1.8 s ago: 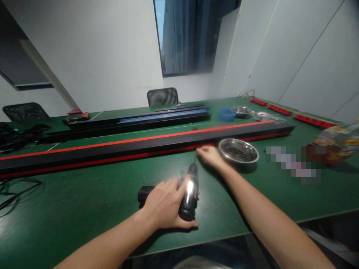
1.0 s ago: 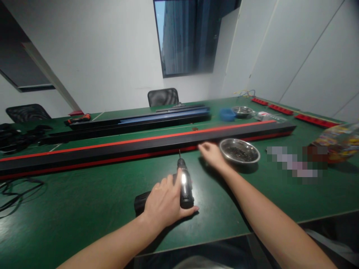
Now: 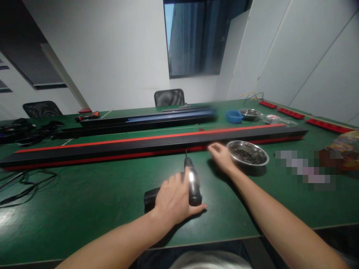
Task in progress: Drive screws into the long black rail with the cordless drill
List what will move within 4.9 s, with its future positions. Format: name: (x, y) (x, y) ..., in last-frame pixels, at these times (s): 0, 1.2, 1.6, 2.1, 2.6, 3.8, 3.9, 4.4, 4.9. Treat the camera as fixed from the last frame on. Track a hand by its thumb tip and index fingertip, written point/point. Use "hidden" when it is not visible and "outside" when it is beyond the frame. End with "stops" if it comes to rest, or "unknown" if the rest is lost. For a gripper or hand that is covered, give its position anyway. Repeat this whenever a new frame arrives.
black cordless drill: (189, 188) (188, 193) (192, 196) stops
left hand: (204, 206)/(189, 168) (202, 216)/(194, 173) (204, 227)/(199, 177) (205, 228)/(199, 177) (204, 228)/(199, 178) (204, 228)/(199, 177) (205, 228)/(199, 177) (205, 227)/(199, 177) (206, 225)/(198, 176)
right hand: (209, 147)/(209, 150) (237, 151)/(242, 152) (217, 142)/(216, 144) (205, 153)/(203, 154) (205, 153)/(203, 155) (204, 153)/(202, 156) (204, 153)/(202, 156) (205, 152)/(203, 156) (205, 150)/(202, 151)

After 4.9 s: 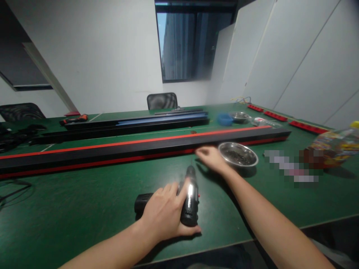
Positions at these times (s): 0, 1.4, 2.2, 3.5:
black cordless drill: (185, 200) (179, 192) (186, 201) (182, 200)
left hand: (199, 232)/(189, 180) (196, 214)/(182, 172) (202, 234)/(192, 182) unknown
right hand: (197, 153)/(194, 154) (226, 160)/(229, 160) (229, 153)/(229, 152) (197, 155)/(197, 152)

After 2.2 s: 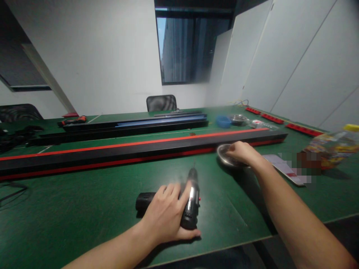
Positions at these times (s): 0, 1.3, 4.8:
right hand: (227, 154)/(228, 154) (196, 156)/(195, 154) (213, 145)/(211, 145)

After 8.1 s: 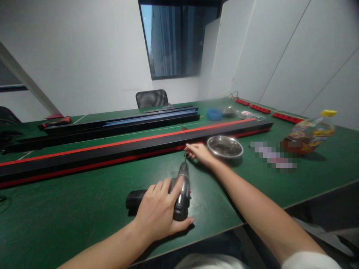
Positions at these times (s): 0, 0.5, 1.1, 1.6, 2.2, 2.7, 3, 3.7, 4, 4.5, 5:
black cordless drill: (176, 195) (174, 195) (168, 190) (168, 190) (168, 189) (168, 190) (168, 190) (169, 191) (171, 192) (175, 195) (175, 195)
left hand: (190, 219)/(183, 178) (190, 214)/(180, 175) (184, 202)/(172, 170) unknown
right hand: (187, 145)/(184, 151) (189, 144)/(190, 150) (213, 139)/(219, 143) (210, 143)/(216, 147) (209, 143)/(216, 147) unknown

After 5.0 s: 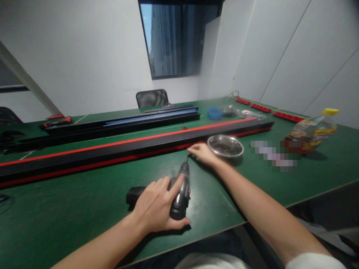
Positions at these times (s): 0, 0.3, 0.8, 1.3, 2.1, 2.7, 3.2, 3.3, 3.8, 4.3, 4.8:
black cordless drill: (175, 194) (175, 194) (175, 194) (175, 195) (175, 194) (175, 194) (175, 194) (175, 193) (169, 189) stops
left hand: (187, 222)/(183, 176) (187, 221)/(183, 176) (187, 221)/(183, 176) (188, 221)/(183, 176) (188, 221)/(183, 176) (188, 221)/(184, 176) (189, 219)/(183, 175) (190, 215)/(181, 173) (185, 202)/(173, 169) stops
right hand: (188, 150)/(187, 152) (188, 150)/(187, 152) (189, 145)/(188, 152) (189, 145)/(187, 152) (189, 144)/(188, 151) (189, 145)/(187, 152) (188, 147)/(187, 151) (189, 146)/(189, 149) (210, 137)/(215, 142) (206, 142)/(211, 145) (199, 160)/(198, 161)

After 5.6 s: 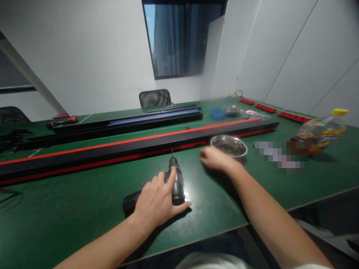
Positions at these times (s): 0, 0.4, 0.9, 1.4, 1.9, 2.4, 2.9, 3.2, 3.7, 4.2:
black cordless drill: (171, 188) (173, 190) (177, 193) stops
left hand: (187, 202)/(175, 169) (187, 210)/(180, 171) (190, 222)/(186, 176) stops
right hand: (203, 160)/(203, 163) (193, 154)/(192, 156) (193, 151)/(191, 153) (191, 150)/(190, 154) (191, 147)/(190, 153) (190, 149)/(190, 154) stops

